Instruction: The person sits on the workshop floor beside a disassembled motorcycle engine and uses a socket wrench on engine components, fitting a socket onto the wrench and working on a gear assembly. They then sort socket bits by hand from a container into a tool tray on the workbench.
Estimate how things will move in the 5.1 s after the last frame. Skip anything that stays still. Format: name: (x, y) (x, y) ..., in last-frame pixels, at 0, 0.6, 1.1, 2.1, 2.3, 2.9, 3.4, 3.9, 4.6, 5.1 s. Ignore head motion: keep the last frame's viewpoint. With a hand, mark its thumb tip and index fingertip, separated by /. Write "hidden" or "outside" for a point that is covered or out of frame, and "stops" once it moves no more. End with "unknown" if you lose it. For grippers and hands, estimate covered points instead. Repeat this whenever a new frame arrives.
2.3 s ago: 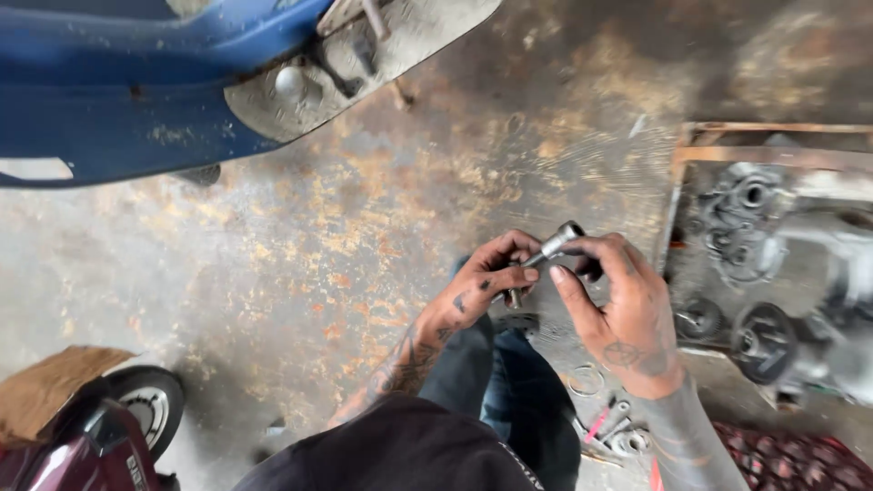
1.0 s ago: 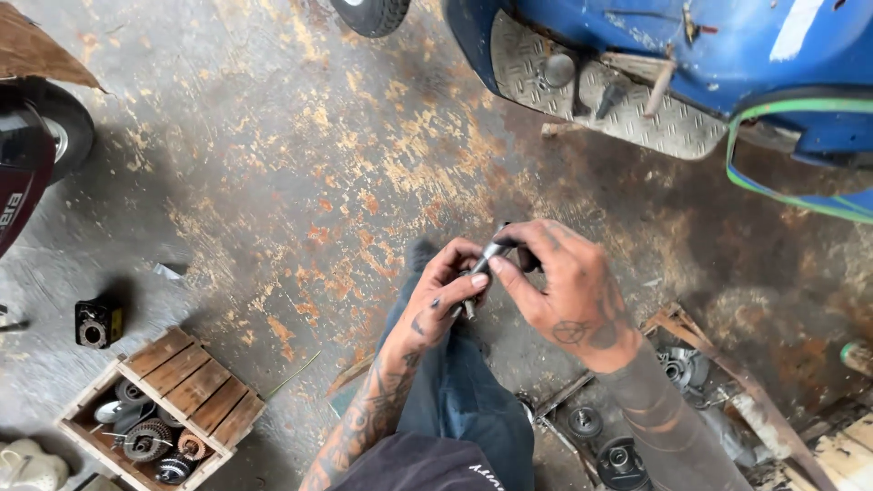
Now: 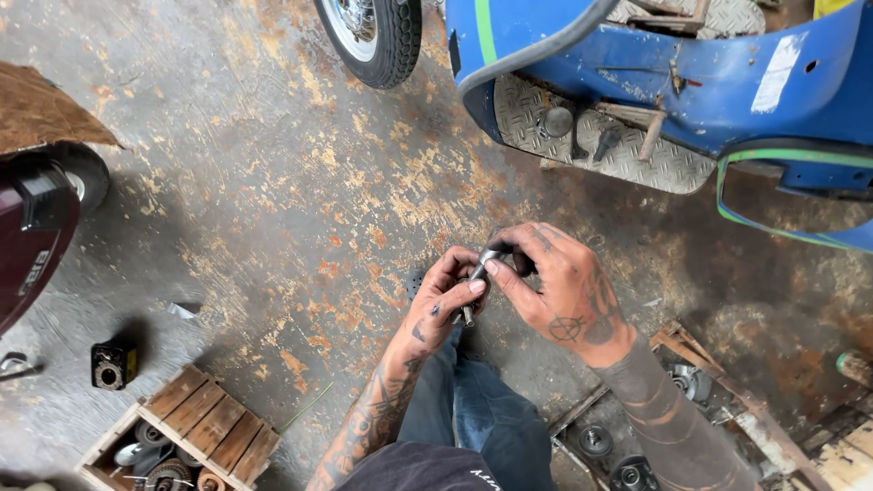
metal sliding T-handle socket wrench: (479, 271) (545, 291) (566, 306) (730, 428) (766, 470) outside outside outside outside outside
left hand: (478, 285)/(482, 265) (536, 301)/(540, 286) (552, 314)/(556, 297) (697, 423)/(705, 414) (730, 461)/(737, 455) outside outside outside outside outside
right hand: (489, 260)/(493, 252) (569, 278)/(574, 272) (603, 296)/(604, 291) (786, 432)/(786, 428) (829, 481)/(823, 478) outside outside outside outside outside

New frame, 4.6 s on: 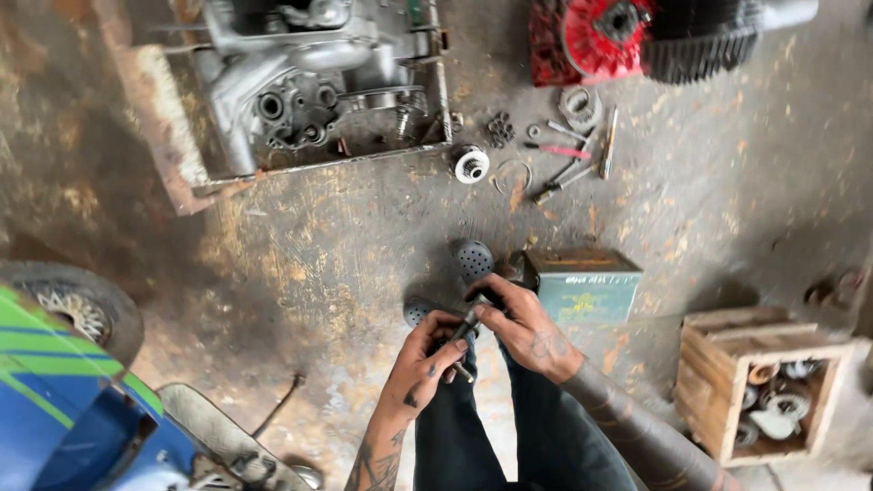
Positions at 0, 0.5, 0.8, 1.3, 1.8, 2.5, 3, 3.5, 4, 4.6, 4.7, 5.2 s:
metal sliding T-handle socket wrench: (462, 330) (485, 364) (463, 394) outside outside outside outside outside outside outside outside hidden
left hand: (463, 343)/(466, 330) (487, 380)/(488, 366) (471, 414)/(469, 385) outside outside outside outside outside outside outside outside unknown
right hand: (480, 310)/(470, 298) (507, 341)/(500, 344) (487, 374)/(481, 369) outside outside outside outside outside outside outside outside unknown

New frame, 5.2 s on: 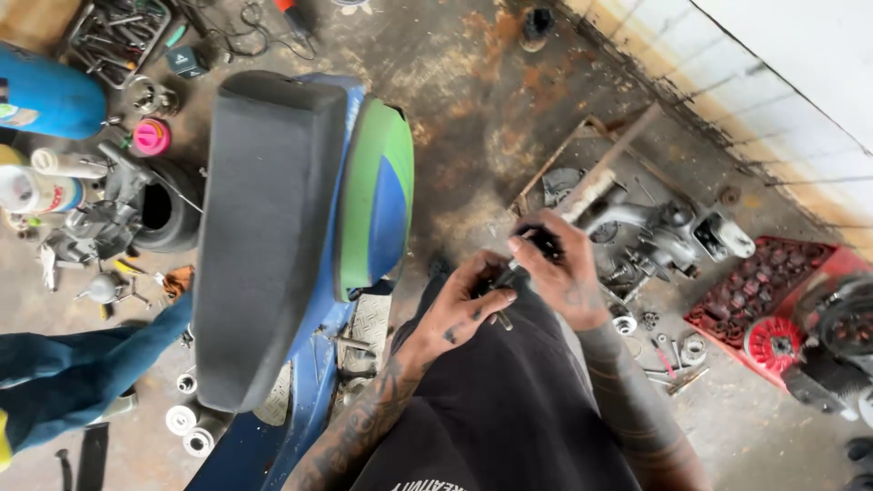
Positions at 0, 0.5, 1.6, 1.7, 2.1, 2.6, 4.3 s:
metal sliding T-handle socket wrench: (503, 278) (471, 29) outside outside outside outside hidden
left hand: (514, 290)/(511, 277) (485, 35)/(480, 24) outside outside outside outside (79, 54)/(94, 62)
right hand: (510, 240)/(512, 236) outside outside outside outside outside unknown

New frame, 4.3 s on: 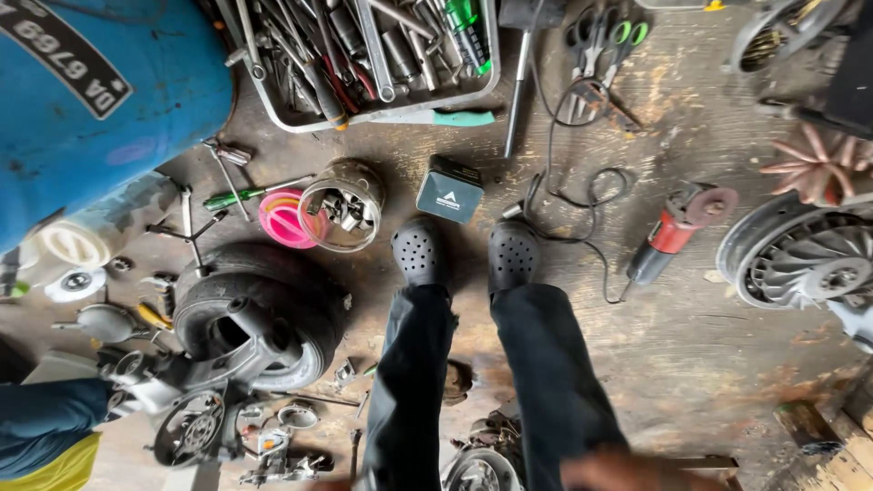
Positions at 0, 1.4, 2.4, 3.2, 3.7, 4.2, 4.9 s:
orange and black screwdriver: (325, 95) (325, 95) (325, 95) (313, 90) (295, 89) (315, 93) (315, 108)
left hand: (364, 475)/(369, 445) (428, 164)/(422, 156) (336, 141)/(330, 132) (327, 145)/(339, 116) (309, 145)/(318, 120) (342, 145)/(333, 109) (422, 193)/(428, 160)

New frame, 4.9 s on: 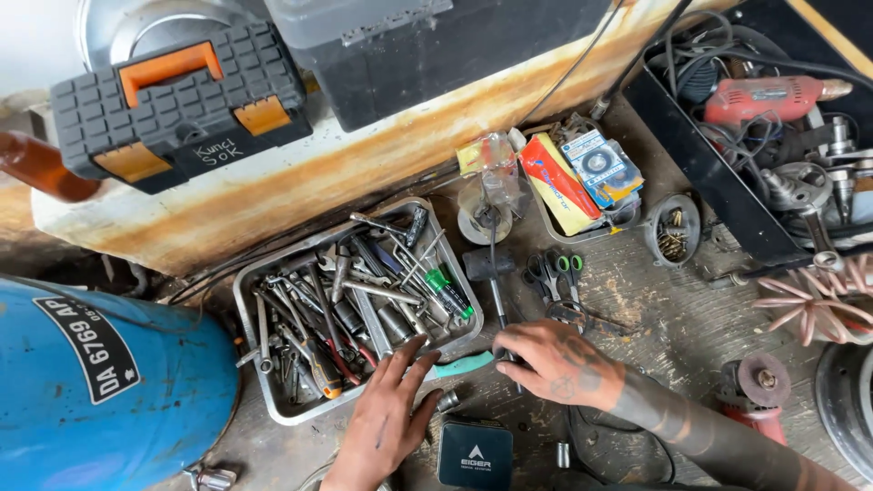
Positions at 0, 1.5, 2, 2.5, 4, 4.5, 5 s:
small steel hammer: (363, 284) (363, 284) (363, 284) (363, 284) (367, 262) (387, 237) (385, 240)
orange and black screwdriver: (322, 371) (322, 371) (322, 371) (322, 371) (309, 356) stops
left hand: (440, 396)/(438, 352) (487, 478)/(486, 417) (410, 419)/(396, 375) (394, 421)/(379, 376) (324, 399)/(321, 370) (324, 402)/(322, 371) (312, 406)/(311, 374)
right hand: (502, 364)/(503, 354) (550, 451)/(538, 420) (532, 425)/(520, 399) (492, 357)/(483, 334) (407, 278)/(391, 264) (424, 262)/(406, 243) (419, 278)/(404, 254)

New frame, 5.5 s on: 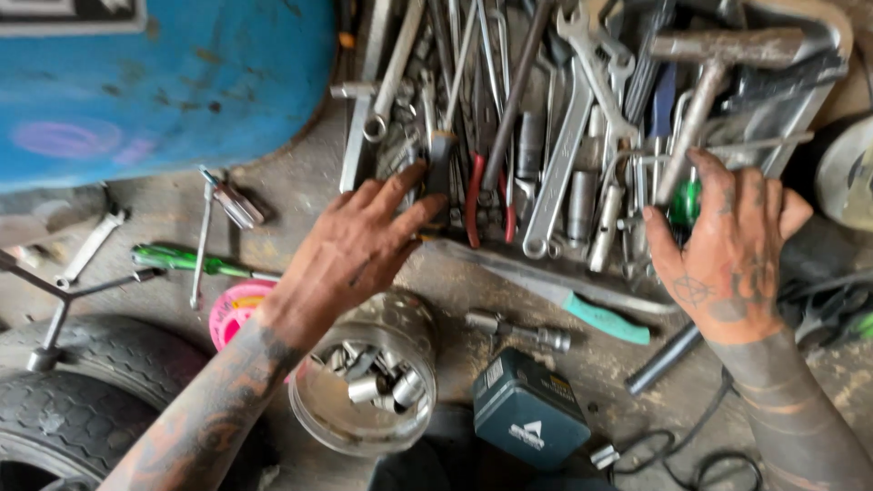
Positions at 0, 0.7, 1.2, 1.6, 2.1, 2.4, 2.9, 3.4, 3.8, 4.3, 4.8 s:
small steel hammer: (704, 89) (657, 183) stops
orange and black screwdriver: (439, 166) (428, 195) stops
short steel socket: hidden hidden hidden hidden hidden hidden hidden (422, 410) (393, 454) (383, 443) hidden
left hand: (417, 239)/(438, 195) (326, 327)/(332, 287) (275, 366)/(273, 325) (268, 412)/(258, 375) (291, 420)/(275, 369) (298, 411)/(279, 364) (296, 412)/(283, 357) (324, 454)/(304, 424) (360, 483)/(347, 442) (357, 473)/(345, 449) (338, 441)/(330, 405)
right hand: (654, 209)/(694, 155) (515, 461)/(511, 382) (511, 462)/(518, 393) (583, 466)/(582, 392) (392, 417)/(380, 405) (356, 356)/(353, 349) (355, 352)/(357, 345) (440, 422)/(428, 388) (442, 451)/(424, 424) (424, 467)/(407, 420) (380, 341)/(401, 320)

